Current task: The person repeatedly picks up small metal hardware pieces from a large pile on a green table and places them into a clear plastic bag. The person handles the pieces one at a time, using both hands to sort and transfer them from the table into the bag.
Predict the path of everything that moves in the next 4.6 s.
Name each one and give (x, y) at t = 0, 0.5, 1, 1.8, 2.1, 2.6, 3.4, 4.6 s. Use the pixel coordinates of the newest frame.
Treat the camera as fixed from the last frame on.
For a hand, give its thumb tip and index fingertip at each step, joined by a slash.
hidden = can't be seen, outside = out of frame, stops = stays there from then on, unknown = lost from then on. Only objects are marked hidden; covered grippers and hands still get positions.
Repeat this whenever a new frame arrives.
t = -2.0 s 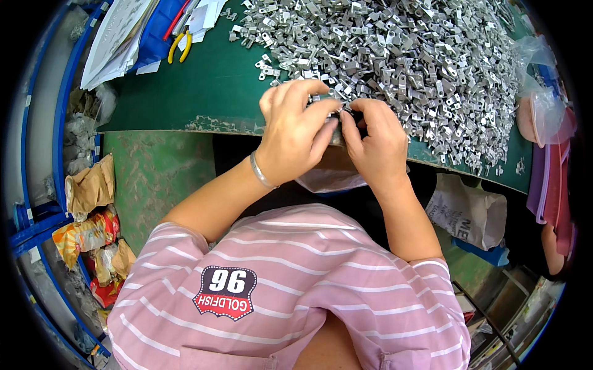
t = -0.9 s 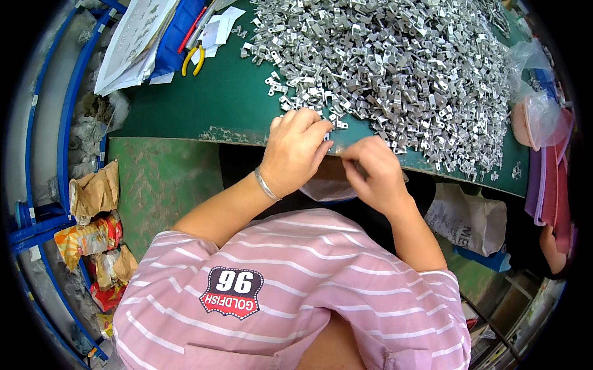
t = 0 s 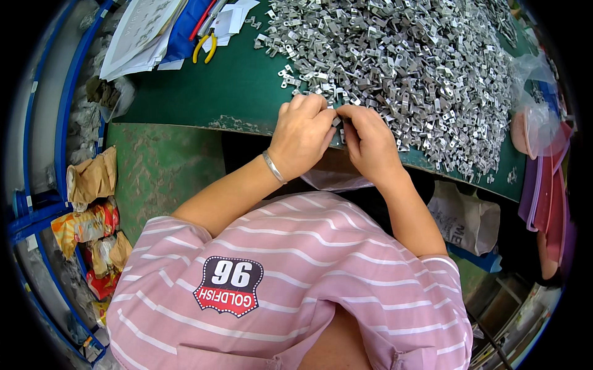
small metal bracket: hidden hidden hidden hidden (350, 130) (350, 130) (350, 162) hidden
left hand: (327, 131)/(334, 115) (335, 144)/(342, 139) (325, 137)/(330, 127) (310, 140)/(309, 127) (323, 136)/(326, 129) (341, 144)/(348, 130) (342, 144)/(345, 126) (341, 135)/(344, 129)
right hand: (350, 128)/(342, 114) (358, 144)/(355, 132) (358, 134)/(358, 125) (315, 137)/(308, 124) (364, 136)/(363, 123) (364, 145)/(364, 135) (362, 142)/(362, 130) (361, 131)/(362, 107)

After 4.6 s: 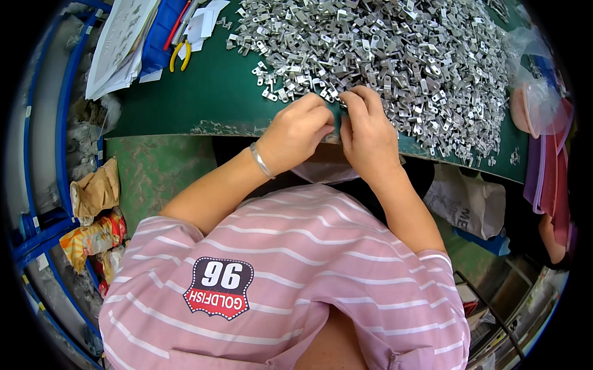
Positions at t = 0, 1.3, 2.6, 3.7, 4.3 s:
left hand: (326, 127)/(328, 120) (331, 133)/(337, 119) (319, 130)/(322, 120) (259, 86)/(260, 60) (303, 122)/(312, 97)
right hand: (346, 121)/(344, 96) (347, 144)/(350, 131) (341, 126)/(337, 109) (336, 135)/(323, 118) (342, 134)/(334, 109)

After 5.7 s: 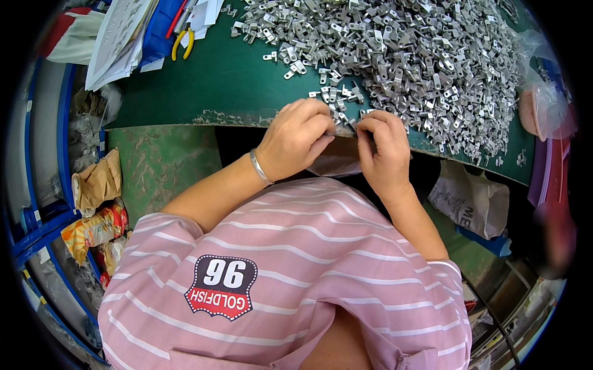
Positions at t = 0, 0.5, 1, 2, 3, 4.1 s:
left hand: (326, 143)/(332, 129) (330, 126)/(330, 116) (328, 131)/(325, 119) (316, 128)/(324, 127) (328, 107)/(329, 91) (306, 117)/(316, 95)
right hand: (359, 132)/(362, 124) (349, 155)/(344, 146) (358, 139)/(354, 128) (342, 138)/(339, 126) (344, 108)/(342, 95) (323, 119)/(314, 98)

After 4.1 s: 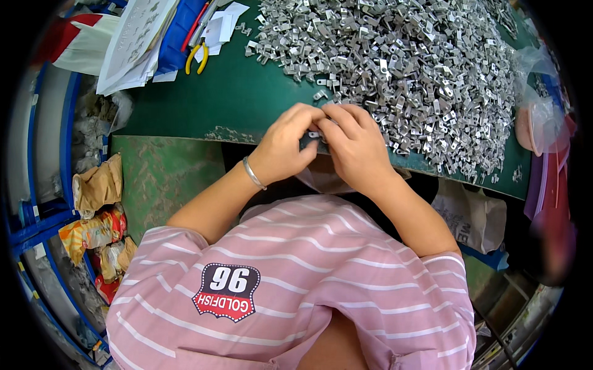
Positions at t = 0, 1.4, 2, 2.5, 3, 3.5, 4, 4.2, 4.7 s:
small metal bracket: hidden hidden hidden hidden (341, 108) (341, 108) (341, 108) (341, 116) (341, 135)
left hand: (313, 137)/(323, 117) (328, 146)/(329, 139) (332, 139)/(336, 130) (335, 128)/(341, 108) (329, 159)/(338, 148) (341, 144)/(344, 129) (332, 134)/(337, 123) (338, 118)/(346, 104) (328, 141)/(332, 132)
right hand: (329, 140)/(322, 120) (349, 154)/(348, 146) (353, 143)/(354, 136) (351, 139)/(345, 115) (360, 158)/(360, 147) (360, 146)/(359, 134) (355, 139)/(350, 122) (349, 129)/(345, 110) (356, 144)/(356, 130)

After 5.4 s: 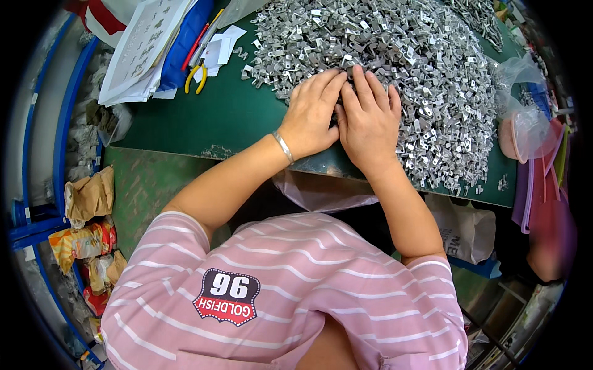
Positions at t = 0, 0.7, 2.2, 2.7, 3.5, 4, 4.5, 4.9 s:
small metal bracket: hidden hidden hidden hidden (340, 159) (327, 182) hidden hidden
small metal bracket: hidden hidden hidden hidden hidden (346, 146) (337, 163) hidden
left hand: (336, 115)/(342, 73) (314, 156)/(316, 148) (313, 150)/(314, 137) (321, 153)/(328, 138) (326, 139)/(326, 133) (330, 157)/(336, 144) (324, 158)/(327, 151) (325, 160)/(329, 149)
right hand: (339, 106)/(343, 82) (363, 162)/(364, 152) (331, 181)/(330, 171) (347, 155)/(344, 140) (342, 166)/(343, 152) (341, 186)/(335, 177) (346, 169)/(344, 159) (338, 173)/(336, 162)

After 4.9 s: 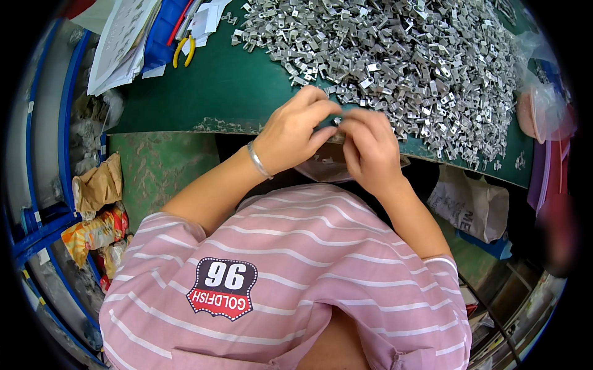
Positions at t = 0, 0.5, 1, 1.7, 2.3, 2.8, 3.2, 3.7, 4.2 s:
small metal bracket: hidden hidden hidden hidden hidden (327, 130) (328, 151) hidden hidden
tangled clump of metal brackets: hidden hidden hidden hidden hidden (325, 112) (315, 107) (319, 130) hidden
left hand: (329, 127)/(333, 115) (319, 102)/(322, 89) (333, 149)/(331, 131) (326, 147)/(325, 138) (305, 99)/(302, 75) (318, 119)/(322, 107) (309, 114)/(309, 104) (309, 126)/(313, 120) (288, 81)/(285, 59)
right hand: (345, 141)/(342, 128) (344, 137)/(337, 123) (348, 128)/(342, 109) (345, 121)/(345, 100) (340, 120)/(338, 93) (341, 137)/(345, 125) (338, 151)/(335, 145) (336, 146)/(333, 136) (312, 117)/(311, 97)

